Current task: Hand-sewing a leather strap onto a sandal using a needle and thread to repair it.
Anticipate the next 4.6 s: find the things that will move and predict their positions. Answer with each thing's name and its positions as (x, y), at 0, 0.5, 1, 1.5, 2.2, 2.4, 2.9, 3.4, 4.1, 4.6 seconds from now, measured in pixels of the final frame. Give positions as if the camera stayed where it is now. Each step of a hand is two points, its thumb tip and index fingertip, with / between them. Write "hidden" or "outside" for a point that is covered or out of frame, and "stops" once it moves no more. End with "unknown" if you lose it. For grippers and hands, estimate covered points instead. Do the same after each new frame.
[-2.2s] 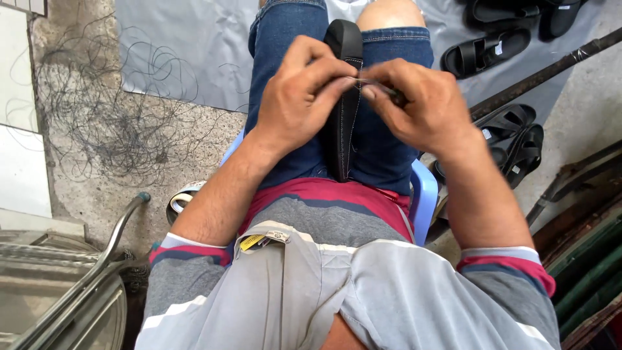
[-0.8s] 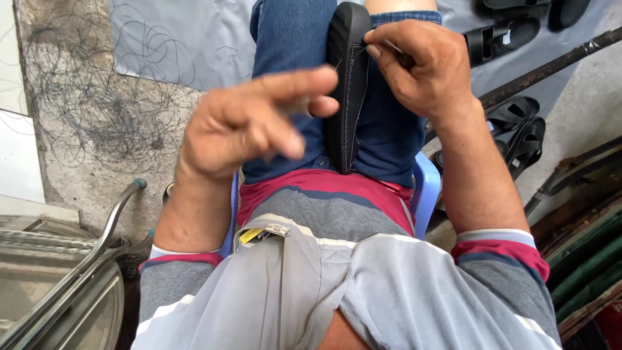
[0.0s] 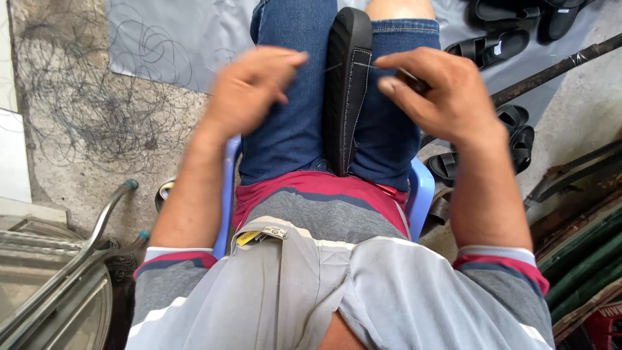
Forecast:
sewing awl with dark handle: (408, 80) (393, 62) (391, 62) (388, 61) (377, 53) (380, 54) (379, 56) (441, 38) (414, 60) (384, 78)
thin sewing thread: (338, 66) (332, 61) (356, 65) (347, 64) (335, 62) (327, 71) (338, 56) (373, 75) (370, 70) (352, 68)
left hand: (291, 68)/(303, 60) (336, 75)/(338, 22) (343, 79)/(348, 24) (352, 77)/(353, 26) (346, 79)/(334, 14) (306, 84)/(307, 80) (332, 65)/(319, 28) (345, 69)/(359, 18) (360, 55)/(366, 47) (343, 88)/(349, 82)
right hand: (382, 84)/(380, 65) (397, 60)/(363, 50) (400, 61)/(364, 50) (392, 56)/(365, 48) (370, 49)/(364, 48) (374, 51)/(361, 39) (372, 51)/(357, 42) (457, 46)/(428, 17) (381, 67)/(380, 37) (369, 77)/(385, 76)

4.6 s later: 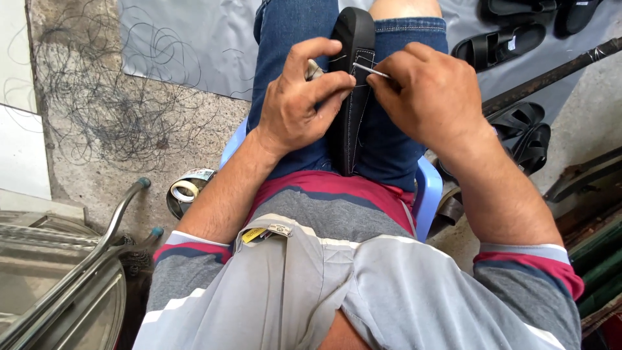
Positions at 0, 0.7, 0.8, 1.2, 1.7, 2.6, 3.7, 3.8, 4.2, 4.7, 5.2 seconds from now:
sewing awl with dark handle: (387, 78) (417, 33) (417, 34) (421, 56) (405, 55) (400, 52) (380, 53) (379, 51) (379, 54) (452, 16) (431, 37)
thin sewing thread: (354, 68) (333, 71) (334, 70) (336, 65) (337, 61) (342, 62) (326, 75) (323, 59) (342, 55) (387, 63) (388, 17)
left hand: (345, 88)/(350, 83) (331, 101)/(337, 46) (350, 97)/(339, 38) (316, 84)/(331, 50) (331, 72)/(328, 19) (358, 76)/(356, 23) (300, 97)/(301, 95) (297, 76)/(304, 74) (335, 75)/(342, 25) (331, 72)/(375, 18) (379, 45)/(378, 10)
right hand: (372, 76)/(388, 75) (409, 8)/(393, 14) (403, 5)/(393, 13) (413, 14)/(396, 29) (404, 59)/(378, 39) (398, 44)/(377, 43) (377, 47)/(362, 40) (374, 48)/(360, 39) (374, 51)/(360, 39) (476, 17)/(430, 1) (450, 39)/(410, 25)

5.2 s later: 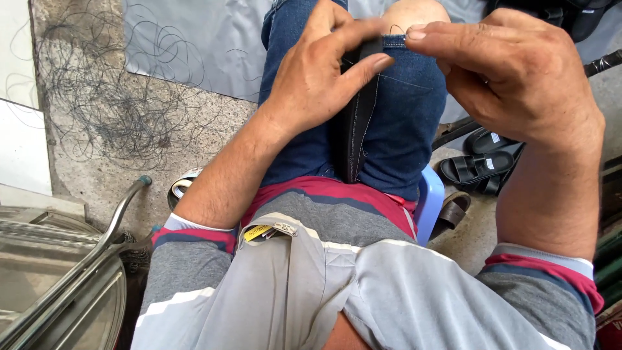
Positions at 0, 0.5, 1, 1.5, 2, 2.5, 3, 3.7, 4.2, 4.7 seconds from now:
sewing awl with dark handle: (437, 53) (413, 80) (430, 53) (425, 48) (417, 58) (409, 69) (402, 79) (392, 80) (386, 78) (396, 71)
thin sewing thread: (395, 33) (373, 71) (351, 68) (334, 83) (326, 75) (320, 68) (341, 68) hidden hidden (336, 77)
left hand: (385, 60)/(384, 25) (359, 73)/(361, 67) (333, 88)/(340, 47) (308, 118)/(326, 66) (332, 82)/(353, 44) (219, 40)/(217, 56) (353, 96)/(358, 29) (354, 93)/(355, 33) (353, 94)/(355, 34) (311, 106)/(316, 96)
right hand: (456, 56)/(416, 42) (385, 73)/(415, 86) (388, 62)/(399, 65) (402, 13)/(381, 29) (386, 13)/(377, 38) (481, 49)/(467, 30) (405, 80)/(375, 65) (391, 79)/(368, 66) (381, 68)/(364, 64) (387, 70)/(368, 62)

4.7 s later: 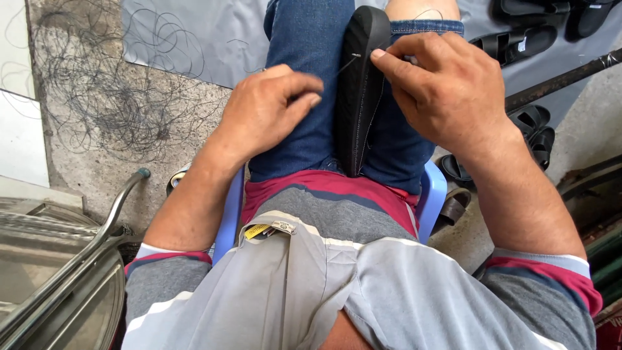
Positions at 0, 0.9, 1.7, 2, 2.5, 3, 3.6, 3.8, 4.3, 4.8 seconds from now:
black sandal with white stitching: (361, 91) (361, 96) (366, 97) (363, 97) (363, 95) (363, 95) (361, 95) (358, 96) (357, 99) (349, 131)
sewing awl with dark handle: (404, 62) (407, 72) (458, 86) (427, 63) (406, 86) (449, 59) (408, 91) (405, 85) (412, 196) (415, 201)
thin sewing thread: (342, 68) hidden (411, 55) (396, 57) (380, 60) (398, 60) (379, 62) (375, 65) (392, 78) (392, 78)
left hand: (315, 98)/(321, 88) (331, 80)/(374, 26) (388, 63)/(392, 52) (375, 41)/(374, 40) (340, 74)/(345, 56) (269, 105)/(278, 117) (340, 76)/(357, 42) (338, 75)/(354, 44) (199, 50)/(184, 34) (390, 68)/(394, 58)
right hand: (394, 61)/(376, 52) (401, 85)/(372, 53) (431, 89)/(430, 31) (426, 51)/(407, 49) (384, 79)/(391, 70) (422, 47)/(427, 54) (393, 86)/(403, 92) (389, 74)/(402, 83) (389, 197)/(391, 188) (398, 208)/(391, 186)

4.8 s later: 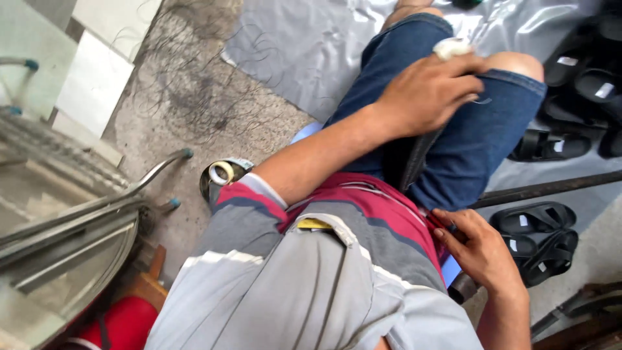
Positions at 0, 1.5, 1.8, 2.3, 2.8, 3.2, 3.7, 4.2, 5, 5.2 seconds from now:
black sandal with white stitching: (416, 146) (457, 108) (457, 108) (457, 108) (489, 126) (502, 130) (511, 133) (512, 138) (556, 230) (564, 244)
sewing awl with dark handle: (455, 231) (500, 109) (494, 113) (529, 136) (580, 163) (579, 155) (549, 154) (523, 154) hidden hidden
thin sewing thread: (483, 100) (470, 81) (478, 91) (438, 84) hidden hidden hidden (567, 102) hidden hidden
red thread snips: hidden (477, 93) (477, 99) (505, 117) (557, 138) (555, 132) (548, 130) (531, 130) (519, 212) (517, 225)
left hand: (475, 97)/(479, 91) (460, 80)/(450, 89) (476, 96)/(459, 95) (431, 96)/(446, 66) (493, 112)/(516, 103) (516, 113)/(538, 102) (516, 108)/(539, 97) (551, 100)/(555, 97) (435, 89)/(432, 93) (427, 77)/(427, 75)
right hand: (436, 233)/(433, 213) (466, 97)/(478, 86) (461, 99)/(474, 92) (493, 121)/(511, 109) (538, 141)/(558, 124) (541, 133)/(557, 119) (534, 130)/(547, 124) (500, 130)/(552, 122) unknown

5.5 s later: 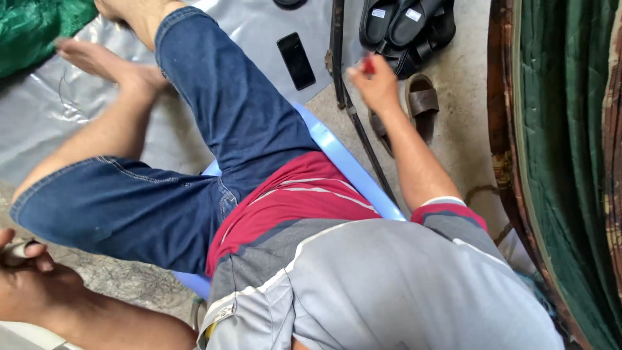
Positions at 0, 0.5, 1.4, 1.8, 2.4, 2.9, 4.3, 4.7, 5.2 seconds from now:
red thread snips: (367, 66) hidden hidden hidden outside hidden hidden hidden outside
green woven sack: (37, 29) (37, 29) outside outside outside outside outside outside outside
black sandal with ribbed sole: hidden hidden outside outside outside outside (32, 40) stops
left hand: (1, 245)/(9, 234) outside outside outside outside outside outside outside outside
right hand: (350, 69)/(361, 70) (130, 41)/(149, 50) (37, 86)/(48, 90) outside outside outside outside outside outside

